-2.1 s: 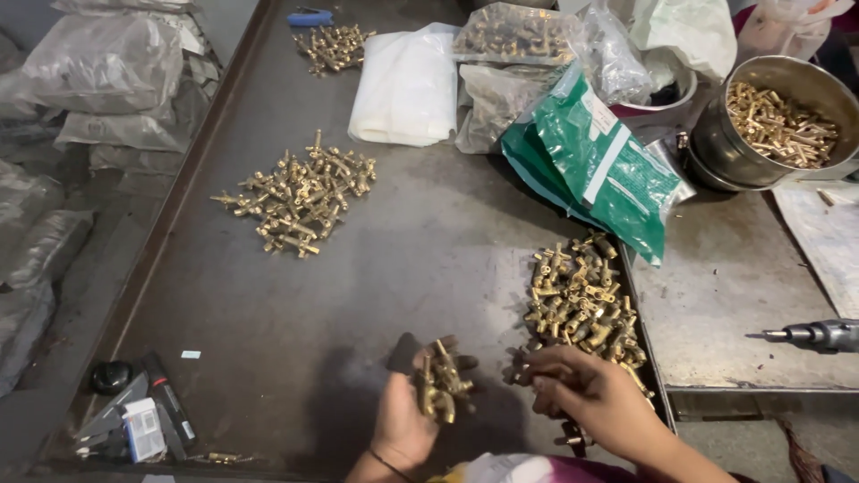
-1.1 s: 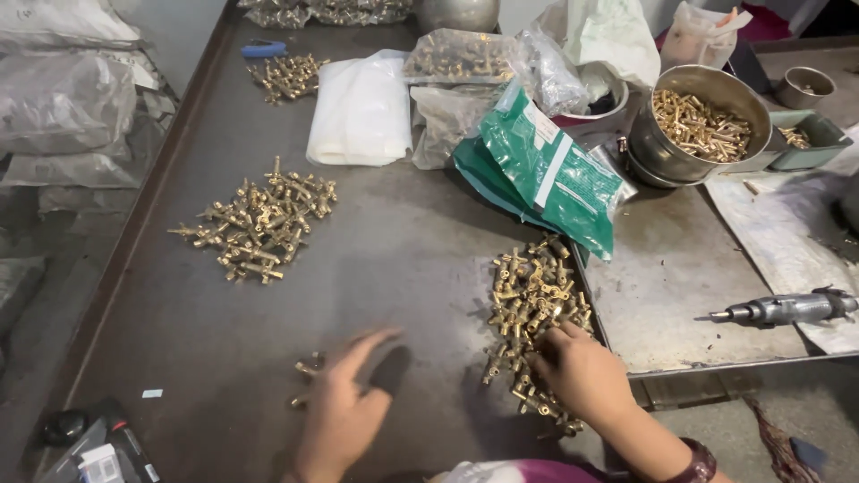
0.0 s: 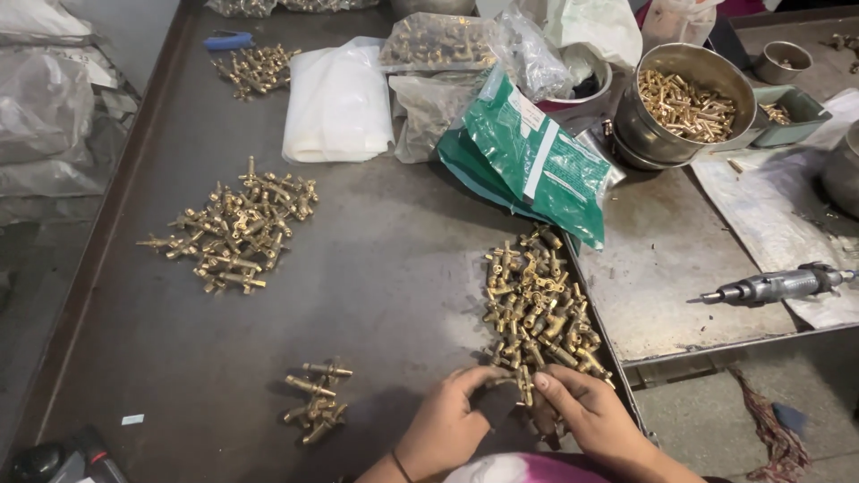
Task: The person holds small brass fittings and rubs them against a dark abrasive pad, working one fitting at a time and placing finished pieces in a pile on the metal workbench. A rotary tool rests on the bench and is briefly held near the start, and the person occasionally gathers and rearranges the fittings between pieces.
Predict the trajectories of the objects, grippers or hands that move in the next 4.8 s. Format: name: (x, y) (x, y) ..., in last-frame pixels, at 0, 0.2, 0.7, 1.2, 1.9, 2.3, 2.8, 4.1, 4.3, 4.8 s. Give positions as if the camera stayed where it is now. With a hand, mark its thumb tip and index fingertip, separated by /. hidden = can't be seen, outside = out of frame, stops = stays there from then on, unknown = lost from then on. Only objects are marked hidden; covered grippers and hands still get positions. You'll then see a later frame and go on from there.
dark abrasive pad: (494, 400) (492, 391) (497, 407) (512, 427) (481, 397) (471, 386) (494, 398) (492, 400) (490, 398) (310, 369)
brass fitting: (521, 385) (523, 390) (519, 375) (515, 391) (491, 395) hidden hidden hidden hidden hidden
brass fitting: hidden hidden hidden hidden hidden (573, 314) (505, 374) (508, 376) (500, 376) (346, 385)
left hand: (493, 403)/(507, 375) (499, 395)/(510, 395) (484, 408)/(510, 358) (492, 427)/(516, 357) (498, 422)/(506, 381) (473, 388)/(484, 376) (502, 398)/(508, 364) (489, 403)/(501, 365) (490, 398)/(495, 360) (313, 357)/(340, 365)
right hand: (542, 380)/(539, 408) (539, 385)/(541, 402) (544, 375)/(545, 406) (540, 384)/(522, 389) (561, 324)/(566, 309) (566, 315)/(572, 303) (535, 353)/(534, 352) (529, 364)/(529, 392) (526, 364)/(523, 399) (555, 328)/(570, 300)

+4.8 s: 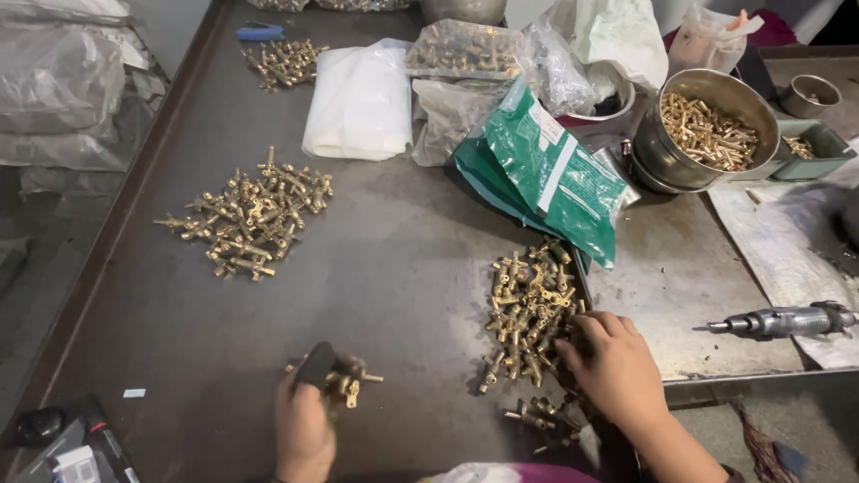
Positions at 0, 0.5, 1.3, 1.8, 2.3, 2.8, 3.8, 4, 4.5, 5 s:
dark abrasive pad: (315, 365) (431, 360) (497, 410) (493, 387) (501, 404) (429, 359) (458, 379) (475, 397) (468, 363) (482, 358)
brass fitting: hidden (571, 351) (510, 385) (529, 389) (523, 378) (441, 395) hidden hidden hidden hidden
brass fitting: hidden hidden hidden hidden hidden hidden (489, 383) (492, 375) (503, 366) (511, 355)
left hand: (319, 353)/(345, 363) (436, 367)/(452, 352) (499, 411)/(515, 365) (493, 382)/(503, 391) (497, 409)/(509, 378) (436, 350)/(446, 366) (466, 376)/(478, 375) (482, 393)/(492, 371) (469, 363)/(487, 375) (483, 355)/(495, 334)
right hand: (562, 344)/(579, 317) (572, 361)/(571, 325) (542, 375)/(529, 398) (542, 392)/(545, 395) (547, 368)/(536, 392) (513, 387)/(501, 366) (503, 379)/(507, 375) (512, 367)/(523, 388) (511, 370)/(515, 358) (525, 334)/(525, 363)

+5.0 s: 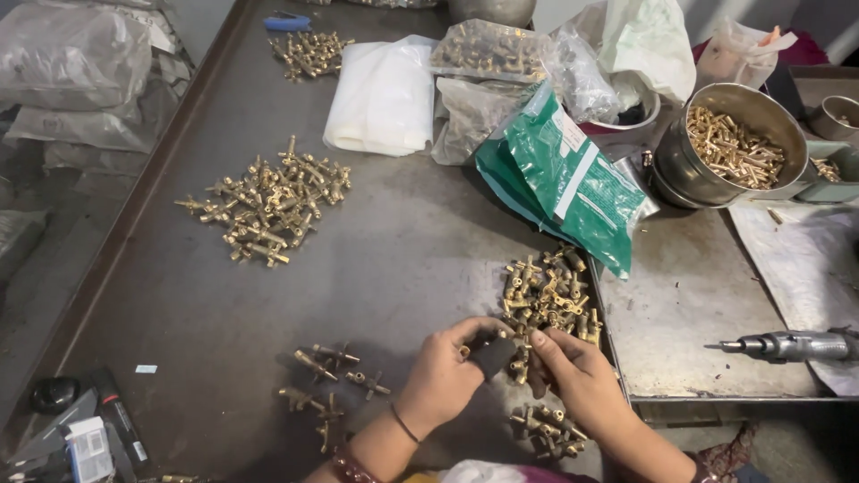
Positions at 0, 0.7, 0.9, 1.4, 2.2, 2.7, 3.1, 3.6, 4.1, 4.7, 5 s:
dark abrasive pad: (493, 356) (482, 347) (494, 360) (508, 384) (500, 371) (493, 372) (496, 380) (470, 363) (458, 363) (463, 364) (489, 389)
brass fitting: (522, 356) (486, 391) (489, 398) hidden hidden hidden hidden hidden hidden hidden hidden
brass fitting: hidden (569, 298) (576, 303) (510, 361) (530, 370) (525, 371) (511, 359) (494, 382) (482, 378) (481, 387) hidden
left hand: (494, 352)/(508, 332) (485, 349)/(502, 349) (490, 368)/(509, 350) (518, 375)/(523, 352) (501, 378)/(515, 373) (494, 377)/(507, 371) (494, 381)/(502, 355) (471, 366)/(482, 359) (458, 366)/(478, 349) (468, 363)/(476, 357) (498, 390)/(501, 369)
right hand: (536, 336)/(535, 364) (568, 312)/(570, 296) (578, 314)/(585, 301) (542, 362)/(542, 358) (547, 365)/(559, 381) (539, 369)/(554, 378) (539, 361)/(540, 383) (532, 380)/(534, 363) (552, 368)/(551, 354) (524, 384)/(518, 352) (526, 371)/(530, 355)

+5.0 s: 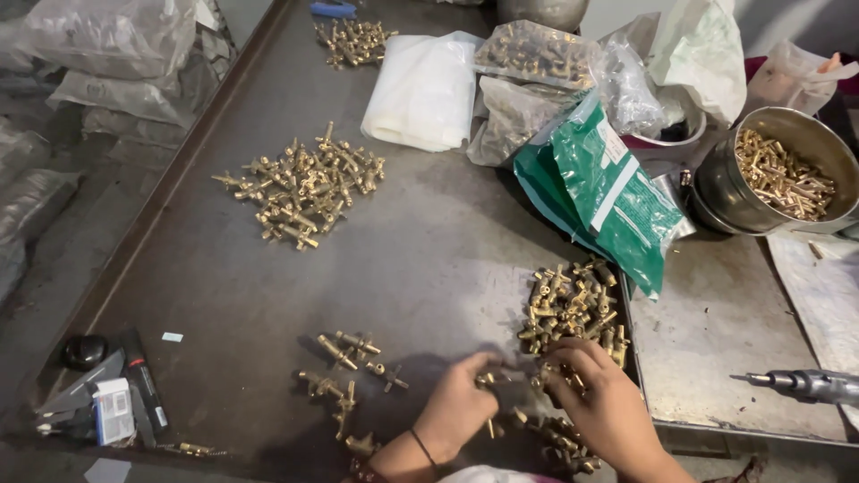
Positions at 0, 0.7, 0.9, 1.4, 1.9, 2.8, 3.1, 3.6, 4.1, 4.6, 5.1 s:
dark abrasive pad: (507, 389) (517, 391) (517, 394) (511, 379) (514, 389) (392, 388) (402, 389) (458, 388) (515, 387) (520, 385) (521, 397)
brass fitting: hidden hidden hidden hidden hidden hidden (626, 390) (550, 387) (544, 393) (554, 389) (550, 385)
left hand: (517, 391)/(521, 370) (522, 386)/(533, 381) (526, 387)/(534, 374) (511, 378)/(523, 400) (515, 391)/(526, 374) (382, 397)/(400, 349) (389, 395)/(404, 351) (537, 410)/(561, 359) (525, 383)/(534, 373) (531, 383)/(539, 399) (531, 392)/(548, 383)
right hand: (547, 376)/(552, 360) (553, 378)/(547, 406) (558, 373)/(544, 398) (559, 390)/(568, 392) (556, 376)/(556, 396) (623, 390)/(635, 365) (627, 397)/(634, 373) (559, 402)/(566, 367) (551, 405)/(556, 407) (567, 398)/(567, 402) (569, 394)/(565, 407)

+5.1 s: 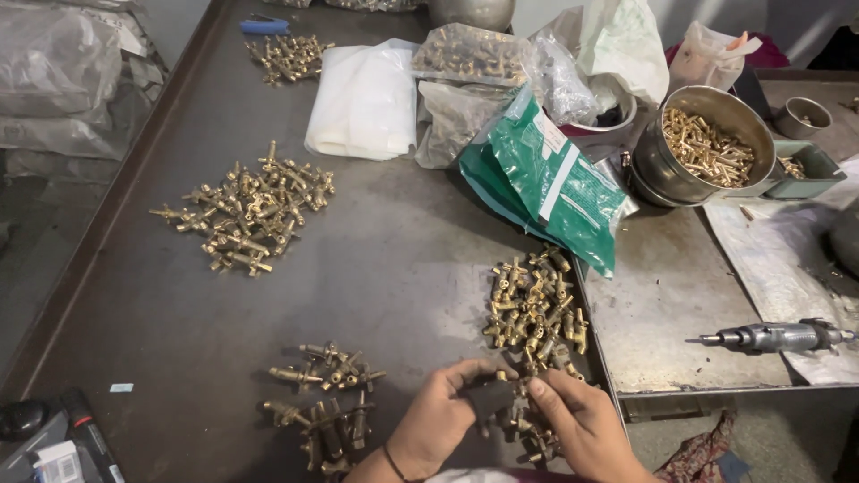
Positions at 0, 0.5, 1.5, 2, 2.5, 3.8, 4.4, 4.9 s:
dark abrasive pad: (489, 398) (474, 392) (423, 361) (458, 378) (482, 398) (483, 403) (466, 396) (495, 419)
brass fitting: (517, 382) (505, 373) (437, 400) (450, 425) hidden hidden hidden hidden
brass fitting: hidden hidden hidden (516, 377) (506, 381) (510, 391) (496, 376) (513, 385)
left hand: (497, 393)/(513, 381) (486, 386)/(497, 367) (425, 358)/(439, 390) (460, 377)/(479, 374) (479, 402)/(500, 367) (499, 396)/(517, 374) (476, 395)/(493, 353) (510, 404)/(513, 358)
right hand: (536, 388)/(534, 401) (540, 374)/(526, 391) (493, 431)/(487, 389) (530, 386)/(536, 366) (528, 379)/(518, 404) (505, 415)/(506, 407) (529, 389)/(514, 384) (536, 390)/(513, 379)

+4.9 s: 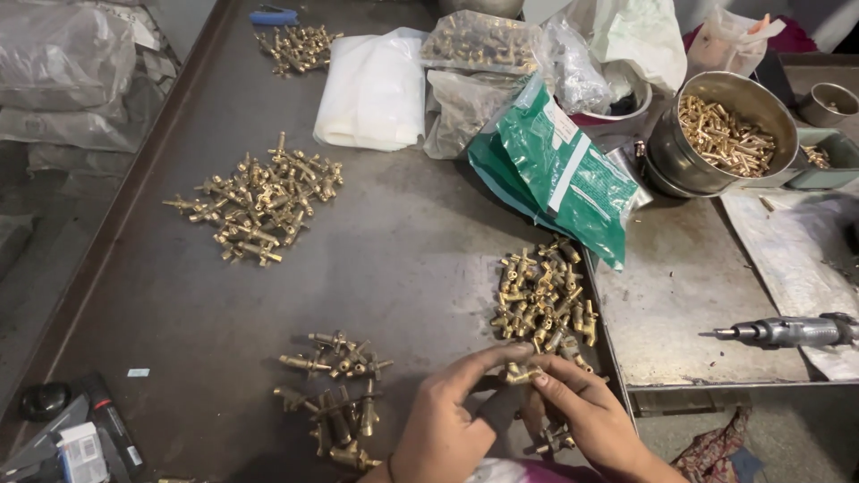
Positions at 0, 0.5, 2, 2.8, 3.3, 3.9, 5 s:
dark abrasive pad: (499, 408) (506, 413) (503, 411) (483, 388) (390, 372) (472, 387) (478, 395)
left hand: (515, 394)/(519, 348) (522, 401)/(521, 345) (496, 411)/(513, 365) (495, 396)/(504, 370) (378, 386)/(382, 347) (482, 394)/(500, 372) (485, 400)/(500, 395)
right hand: (543, 380)/(520, 369) (547, 384)/(527, 366) (544, 370)/(543, 397) (544, 370)/(534, 398) (513, 416)/(501, 386) (513, 400)/(519, 396) (525, 389)/(538, 401)

